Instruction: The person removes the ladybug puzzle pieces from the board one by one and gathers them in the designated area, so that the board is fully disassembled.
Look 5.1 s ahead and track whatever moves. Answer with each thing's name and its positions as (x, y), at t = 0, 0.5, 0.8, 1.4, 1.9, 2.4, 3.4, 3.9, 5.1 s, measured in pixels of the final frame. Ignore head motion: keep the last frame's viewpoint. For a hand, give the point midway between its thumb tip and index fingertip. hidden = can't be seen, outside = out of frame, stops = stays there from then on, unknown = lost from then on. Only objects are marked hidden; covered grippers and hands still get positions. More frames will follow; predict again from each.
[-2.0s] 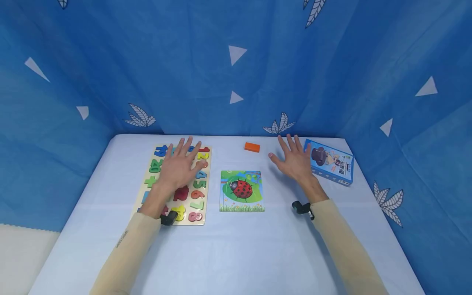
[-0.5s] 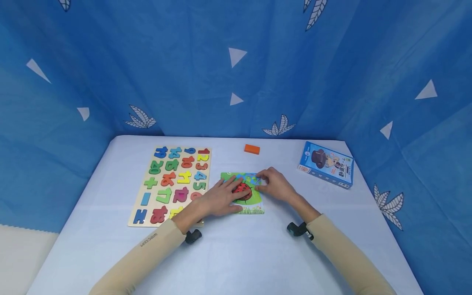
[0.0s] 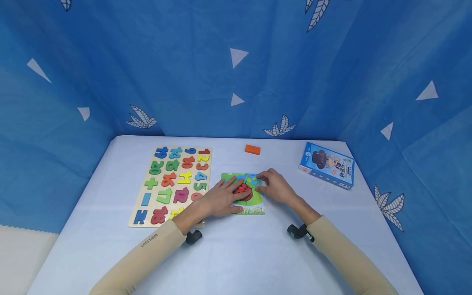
green and blue corner jigsaw piece: (254, 180) (254, 180) (253, 180) (253, 180) (253, 181) (253, 180) (264, 178) (285, 178) (292, 176)
right hand: (256, 185) (256, 185) (256, 184) (257, 183) (257, 180) (257, 179) (269, 174) (290, 175) (299, 174)

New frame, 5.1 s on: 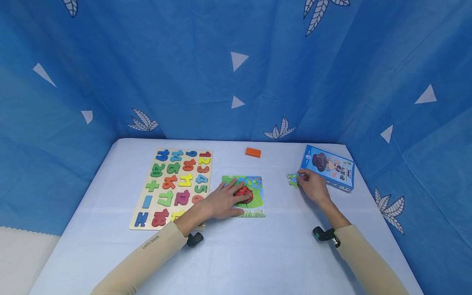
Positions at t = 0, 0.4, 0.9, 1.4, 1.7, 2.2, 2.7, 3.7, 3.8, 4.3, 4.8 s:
right hand: (300, 176) (300, 176) (300, 177) (294, 179) (294, 180) (295, 180) (295, 180) (295, 180) (295, 180) (273, 182) (253, 190)

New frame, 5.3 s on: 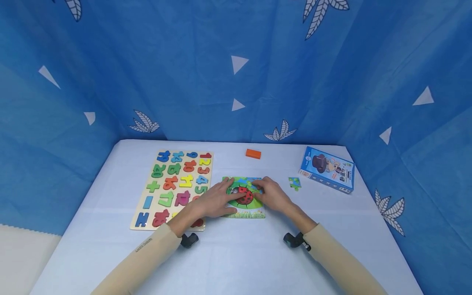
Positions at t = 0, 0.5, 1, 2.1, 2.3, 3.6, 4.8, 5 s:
blue, green and red jigsaw piece: (243, 184) (243, 184) (243, 184) (243, 183) (243, 183) (243, 183) (267, 179) (274, 179)
right hand: (252, 190) (251, 190) (251, 190) (251, 187) (251, 187) (248, 185) (275, 179) (282, 179)

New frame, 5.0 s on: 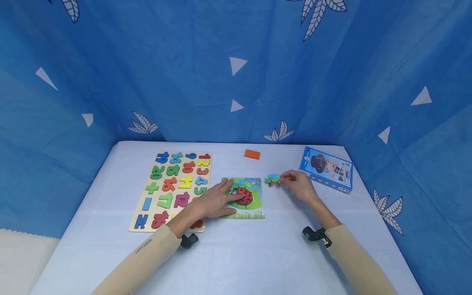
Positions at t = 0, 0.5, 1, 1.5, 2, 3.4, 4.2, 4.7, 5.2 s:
right hand: (281, 179) (289, 181) (289, 181) (289, 181) (288, 182) (288, 183) (289, 184) (286, 180) (263, 183)

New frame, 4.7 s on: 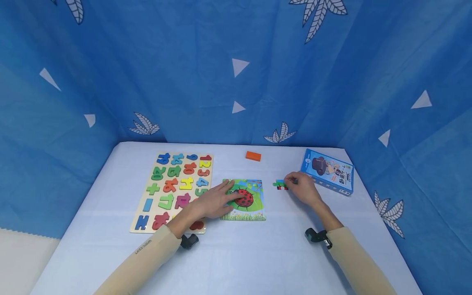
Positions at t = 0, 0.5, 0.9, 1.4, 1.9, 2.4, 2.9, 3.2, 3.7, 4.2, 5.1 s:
right hand: (286, 182) (264, 185) (246, 189) (238, 192) (236, 192) (236, 192) (236, 189) (236, 187) (236, 186) (237, 185) (239, 182)

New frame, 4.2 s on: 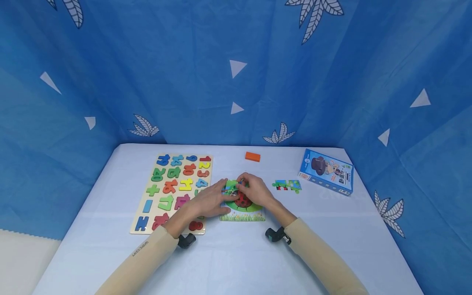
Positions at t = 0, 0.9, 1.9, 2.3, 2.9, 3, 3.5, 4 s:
green jigsaw piece with ladybug eyes: (232, 187) (233, 188) (267, 184) stops
right hand: (236, 186) (238, 183) (271, 179) (270, 181) stops

